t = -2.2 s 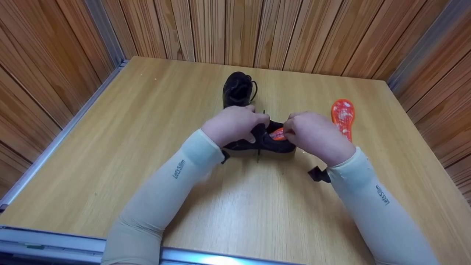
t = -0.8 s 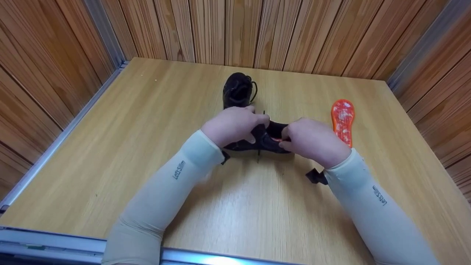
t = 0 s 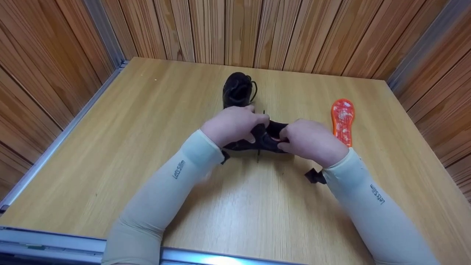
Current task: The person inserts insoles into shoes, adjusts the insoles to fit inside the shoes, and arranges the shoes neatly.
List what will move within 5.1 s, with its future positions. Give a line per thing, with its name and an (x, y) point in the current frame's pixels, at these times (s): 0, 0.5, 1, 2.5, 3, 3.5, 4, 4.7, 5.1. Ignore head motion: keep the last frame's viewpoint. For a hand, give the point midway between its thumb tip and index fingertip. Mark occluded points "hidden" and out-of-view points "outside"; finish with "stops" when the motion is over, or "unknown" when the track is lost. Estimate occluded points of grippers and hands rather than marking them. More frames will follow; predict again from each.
right hand: (286, 148) (286, 147) (285, 149) (281, 150) (278, 148) (277, 146) (275, 145) (280, 150) (284, 151)

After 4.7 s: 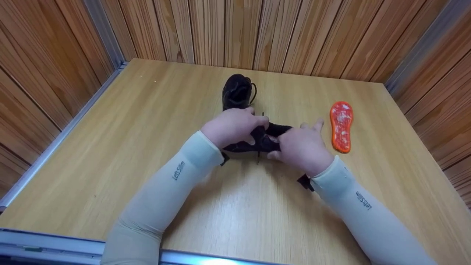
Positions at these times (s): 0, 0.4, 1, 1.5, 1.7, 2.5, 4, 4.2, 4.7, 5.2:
left hand: (263, 138) (263, 139) (262, 139) (263, 139) (262, 139) (263, 138) (238, 123) stops
right hand: (279, 152) (283, 153) (284, 151) (283, 152) (284, 151) (280, 152) (259, 141) (260, 144) stops

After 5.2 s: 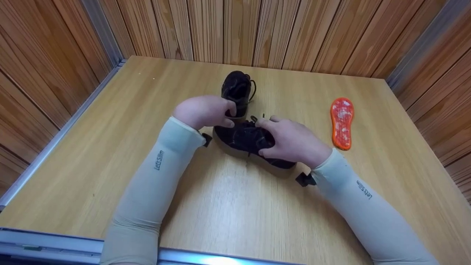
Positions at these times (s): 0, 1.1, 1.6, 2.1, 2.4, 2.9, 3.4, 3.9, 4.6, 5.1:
black lace-up shoe: (255, 142) (278, 136) (284, 133) (290, 119) (292, 116) (294, 117) (295, 117) (295, 112) stops
left hand: (237, 123) (236, 124) (237, 125) (239, 126) (239, 127) (238, 129) (237, 129) (237, 130) (239, 133) (241, 128)
right hand: (261, 141) (284, 131) (291, 123) (301, 110) (302, 107) (304, 105) (307, 102) (307, 94) (300, 95) (304, 97)

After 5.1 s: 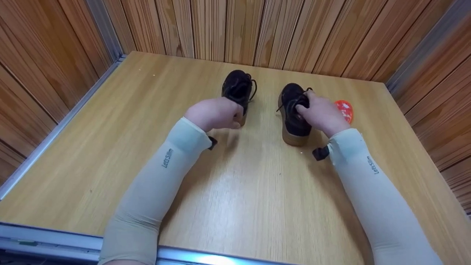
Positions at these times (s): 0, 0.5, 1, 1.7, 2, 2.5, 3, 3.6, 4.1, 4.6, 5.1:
black lace-up shoe: (236, 96) (236, 96) (241, 97) (239, 94) (239, 95) (237, 97) (237, 97) (237, 99) (236, 99) (237, 104) (233, 106)
left hand: (241, 127) (239, 90) (252, 73) (250, 87) (250, 89) (250, 92) (245, 94) (240, 88) (227, 96) (223, 101) (226, 103)
right hand: (305, 98) (302, 98) (305, 98) (316, 115) (316, 120) stops

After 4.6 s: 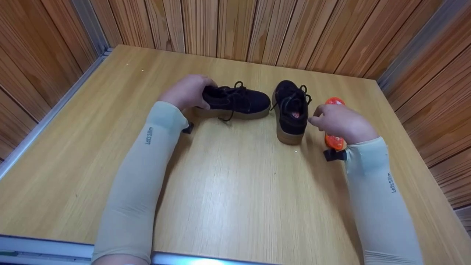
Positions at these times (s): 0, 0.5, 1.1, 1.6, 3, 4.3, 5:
black lace-up shoe: (231, 102) (227, 104) (229, 110) (233, 115) (240, 100) (242, 131) (243, 138)
left hand: (216, 99) (219, 102) (234, 104) (227, 90) (243, 98) (250, 134) (242, 131)
right hand: (314, 121) (312, 120) (310, 122) (309, 121) (309, 121) (314, 120) (332, 117)

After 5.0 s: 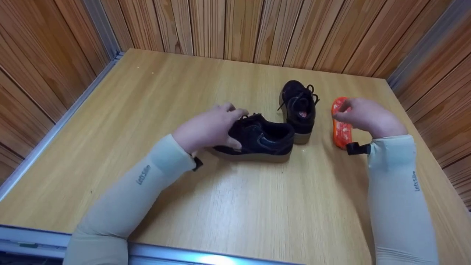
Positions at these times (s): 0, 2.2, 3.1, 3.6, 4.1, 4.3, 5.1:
orange gel insole: (341, 124) (345, 114) (295, 136) (293, 135) (314, 128) (314, 131) (308, 132)
left hand: (249, 131) (254, 126) (260, 134) (250, 133) stops
right hand: (340, 116) (350, 117) (292, 130) (291, 128) (309, 121) (307, 125) (293, 137)

